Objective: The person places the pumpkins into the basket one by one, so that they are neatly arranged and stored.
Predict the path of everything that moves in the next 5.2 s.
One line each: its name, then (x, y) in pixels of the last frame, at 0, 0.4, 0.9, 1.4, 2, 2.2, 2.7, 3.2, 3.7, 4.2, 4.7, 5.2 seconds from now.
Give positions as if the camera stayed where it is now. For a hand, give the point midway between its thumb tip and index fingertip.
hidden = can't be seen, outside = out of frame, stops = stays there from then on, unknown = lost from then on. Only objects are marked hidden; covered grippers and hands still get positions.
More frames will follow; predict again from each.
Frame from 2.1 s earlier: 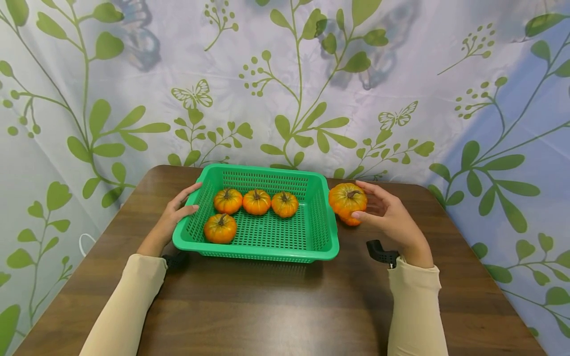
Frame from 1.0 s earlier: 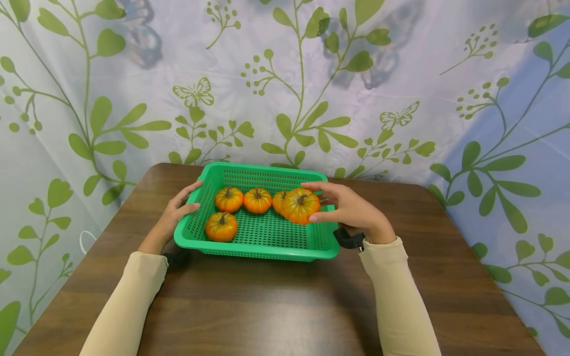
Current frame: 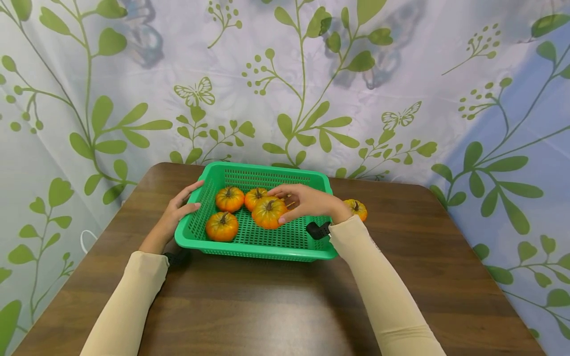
small orange pumpkin: (269, 213) (265, 214) (259, 222) (255, 227) stops
right hand: (277, 208) (270, 209) (263, 218) (260, 222) (260, 220) (260, 220) (261, 218) (264, 206) (268, 198) (283, 192) (314, 185) (347, 178)

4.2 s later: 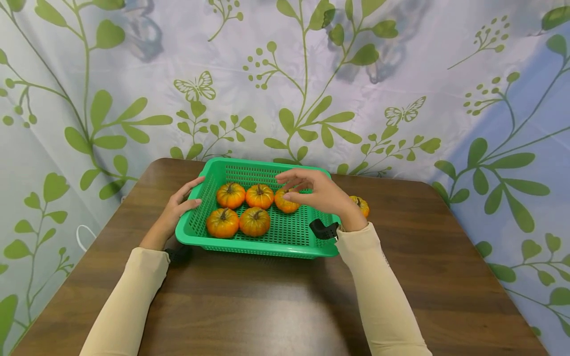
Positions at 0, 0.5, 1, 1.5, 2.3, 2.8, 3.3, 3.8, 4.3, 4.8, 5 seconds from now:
right hand: (285, 189) (316, 182) (350, 175) (363, 180) (371, 192) (371, 199) (369, 207) stops

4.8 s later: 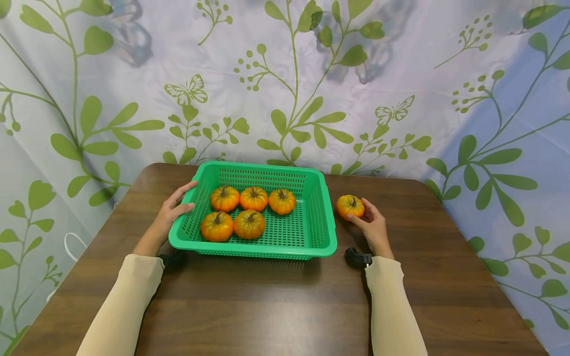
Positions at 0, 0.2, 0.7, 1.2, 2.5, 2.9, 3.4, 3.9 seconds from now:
small orange pumpkin: (350, 208) (351, 206) (356, 200) (354, 192) (323, 201) (311, 206) (297, 217) (292, 220)
right hand: (361, 207) (362, 206) (367, 199) (366, 191) (334, 200) (322, 206) (307, 215) (299, 218)

